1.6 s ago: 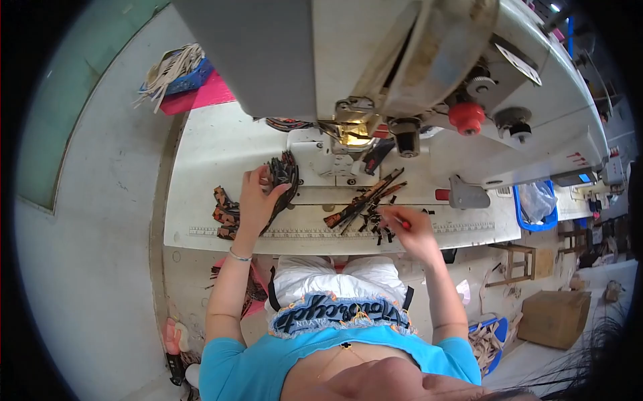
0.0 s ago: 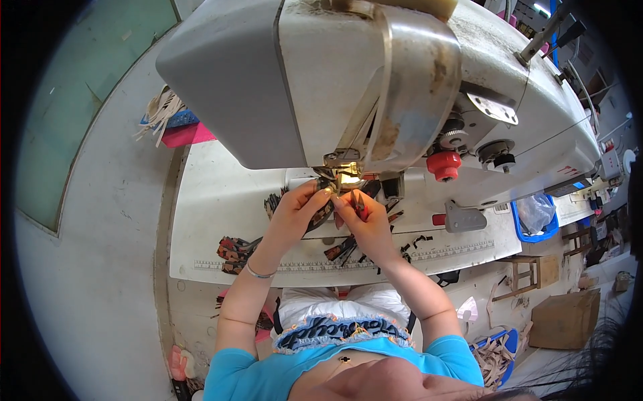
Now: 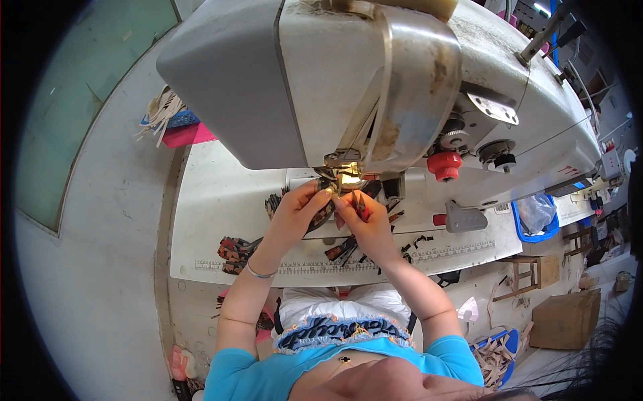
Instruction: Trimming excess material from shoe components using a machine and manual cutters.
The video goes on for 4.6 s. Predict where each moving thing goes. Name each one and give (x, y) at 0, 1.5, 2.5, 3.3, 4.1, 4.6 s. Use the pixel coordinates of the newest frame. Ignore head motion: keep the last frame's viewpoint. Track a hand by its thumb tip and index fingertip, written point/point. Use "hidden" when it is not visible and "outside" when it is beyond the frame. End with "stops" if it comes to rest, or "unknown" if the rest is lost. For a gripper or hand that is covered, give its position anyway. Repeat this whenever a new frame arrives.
red thread snips: (358, 206) (362, 215) (386, 220) (363, 205) stops
curved floral fabric shoe strap: (325, 204) (249, 221) (320, 203) (307, 217) (321, 211) (313, 217)
small black fabric loop: hidden hidden (363, 226) (328, 204) stops
left hand: (326, 192)/(331, 201) (318, 212)/(318, 195) (371, 237)/(364, 224) (319, 216)/(313, 201) (309, 189)/(317, 191) (319, 204)/(323, 204)
right hand: (337, 203)/(338, 213) (364, 213)/(343, 199) (365, 211)/(356, 203) (338, 209)/(330, 209) (343, 209)/(337, 213) (338, 208)/(335, 215)

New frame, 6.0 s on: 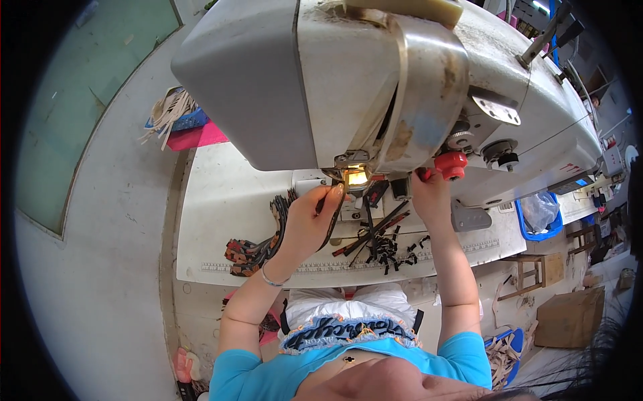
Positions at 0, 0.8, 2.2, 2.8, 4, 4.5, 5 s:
red thread snips: (425, 174) (414, 184) (390, 248) (385, 212) (383, 258) (386, 255) (383, 216)
small black fabric loop: hidden hidden (360, 257) (346, 214) (352, 251) (352, 261) (349, 216)
left hand: (339, 189)/(343, 199) (333, 202)/(337, 209) (350, 257)/(352, 249) (332, 224)/(329, 209) (345, 247)/(341, 246) (341, 250)/(339, 249) (334, 211)/(332, 228)
right hand: (402, 170)/(404, 173) (395, 176)/(403, 175) (366, 255)/(366, 253) (356, 213)/(349, 211) (352, 255)/(356, 239) (359, 259)/(359, 257) (357, 217)/(355, 221)

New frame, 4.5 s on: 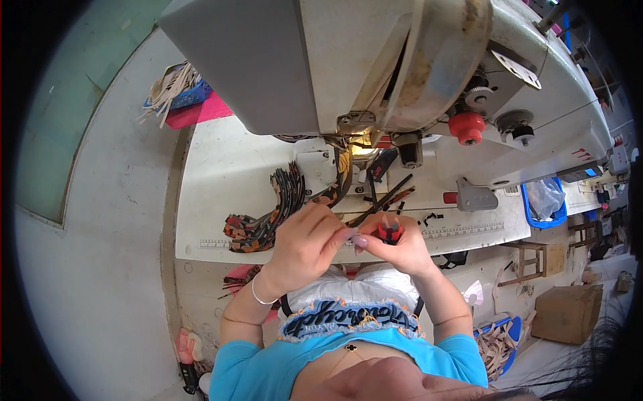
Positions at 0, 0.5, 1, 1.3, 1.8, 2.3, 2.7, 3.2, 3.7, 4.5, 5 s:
red thread snips: (389, 232) (386, 191) (386, 191) (387, 175) (430, 144) (443, 170) (604, 184) hidden hidden (363, 182) (360, 183)
curved floral fabric shoe strap: (341, 180) (341, 183) (342, 178) (343, 165) (334, 155) (336, 149) (337, 151) (327, 177) (331, 177) (326, 180) (326, 181)
small black fabric loop: (354, 238) (351, 190) (351, 190) (349, 169) hidden hidden hidden hidden hidden hidden hidden
left hand: (342, 225)/(340, 224) (335, 185)/(333, 203) (340, 190)/(337, 193) (337, 171)/(338, 179) (335, 157)/(333, 168) (337, 155)/(335, 164) (335, 153)/(338, 161) (317, 196)/(324, 195) (329, 187)/(334, 190) (314, 197)/(310, 200) (315, 199)/(306, 201)
right hand: (361, 235)/(360, 234) (359, 192)/(357, 196) (359, 192)/(358, 196) (360, 174)/(360, 181) (410, 132)/(408, 141) (440, 158)/(433, 157) (602, 173)/(597, 172) (546, 166)/(537, 161) (391, 165)/(401, 149) (351, 188)/(362, 168) (346, 190)/(358, 170)

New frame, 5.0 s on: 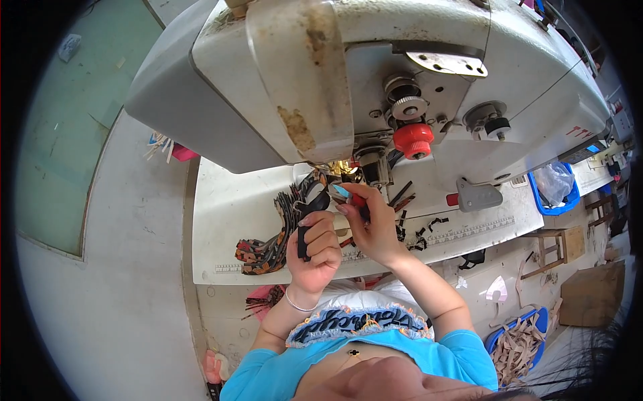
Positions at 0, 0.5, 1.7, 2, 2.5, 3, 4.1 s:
left hand: (310, 220)/(301, 223) (310, 219)/(304, 224) (314, 221)/(309, 227) (315, 219)/(311, 224) (311, 218)/(311, 223) (316, 218)/(313, 224) (327, 194)/(336, 211)
right hand: (341, 207)/(350, 187) (341, 208)/(349, 188) (339, 201)/(342, 187) (350, 202)/(349, 191) (351, 201)/(350, 188) (346, 199)/(350, 186) (369, 167)/(374, 180)

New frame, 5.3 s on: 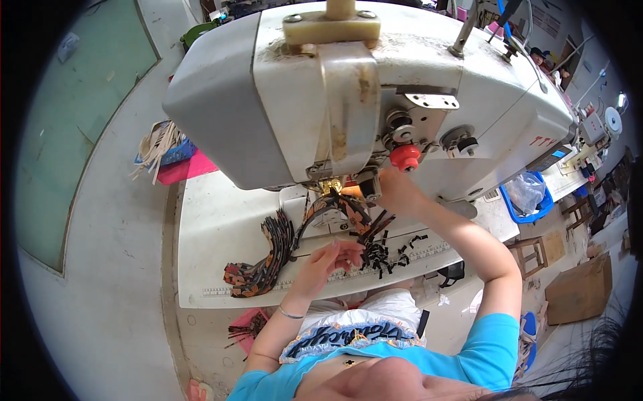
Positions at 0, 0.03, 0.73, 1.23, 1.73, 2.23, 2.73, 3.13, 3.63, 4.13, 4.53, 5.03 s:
red thread snips: hidden hidden hidden (381, 252) (476, 202) (484, 187) (484, 207) (497, 209) (504, 210) (493, 185) (505, 165) (477, 182)
bobbin full of black thread: (467, 144) (467, 144) (467, 144) (467, 144) (467, 144) (467, 144) (473, 184) (486, 186) (437, 237) (415, 260) (429, 277) (441, 255)
empty metal bobbin: hidden hidden hidden (366, 258) (474, 168) hidden hidden hidden (460, 145) stops
metal bobbin case: hidden hidden hidden (353, 262) (308, 260) (318, 259) stops
left hand: (333, 241)/(359, 246) (335, 243)/(360, 249) (359, 262)/(372, 260) (360, 269)/(363, 252) (313, 263)/(306, 254) (333, 294)/(335, 277) (454, 170)/(466, 149) (458, 163)/(468, 140) (434, 241)/(427, 231) (403, 263)/(410, 251) (401, 269)/(425, 265) (425, 255)/(437, 243)
right hand: (361, 187)/(363, 192) (362, 187)/(363, 189) (356, 197)/(350, 186) (367, 258)/(369, 263) (452, 178)/(476, 163) (457, 161)/(488, 143) (461, 185)/(477, 166) (475, 190)/(490, 174) (496, 200)/(496, 148) (469, 160)/(464, 152) (477, 154)/(475, 150) (466, 157)/(465, 155)

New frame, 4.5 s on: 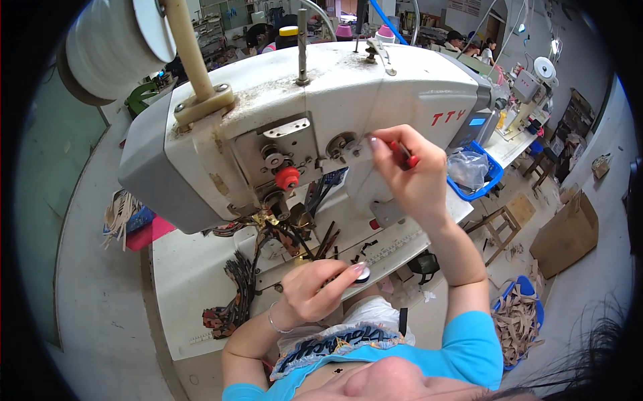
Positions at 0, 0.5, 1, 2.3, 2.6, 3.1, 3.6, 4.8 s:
red thread snips: (404, 153) (381, 177) (389, 169) (367, 169) (379, 161) (370, 180) (356, 260) (329, 279)
bobbin full of black thread: (361, 273) (366, 250) (365, 232) (235, 296) (236, 290) (244, 317) (316, 289) (304, 282)
metal bobbin case: (278, 288) (278, 288) (278, 288) (278, 288) (278, 288) (278, 288) (278, 288) (296, 282)
left hand: (341, 274)/(355, 264) (358, 255)/(362, 241) (359, 239)/(358, 226) (232, 299)/(238, 278) (233, 294)/(239, 277) (238, 318)/(241, 304) (314, 294)/(312, 287) (291, 295)/(286, 288)
right hand: (373, 153)/(371, 151) (363, 159)/(362, 158) (369, 155)/(369, 152) (356, 178)/(371, 152) (359, 176)/(379, 150) (348, 186)/(359, 158) (338, 266)/(328, 252) (310, 283)/(307, 278)

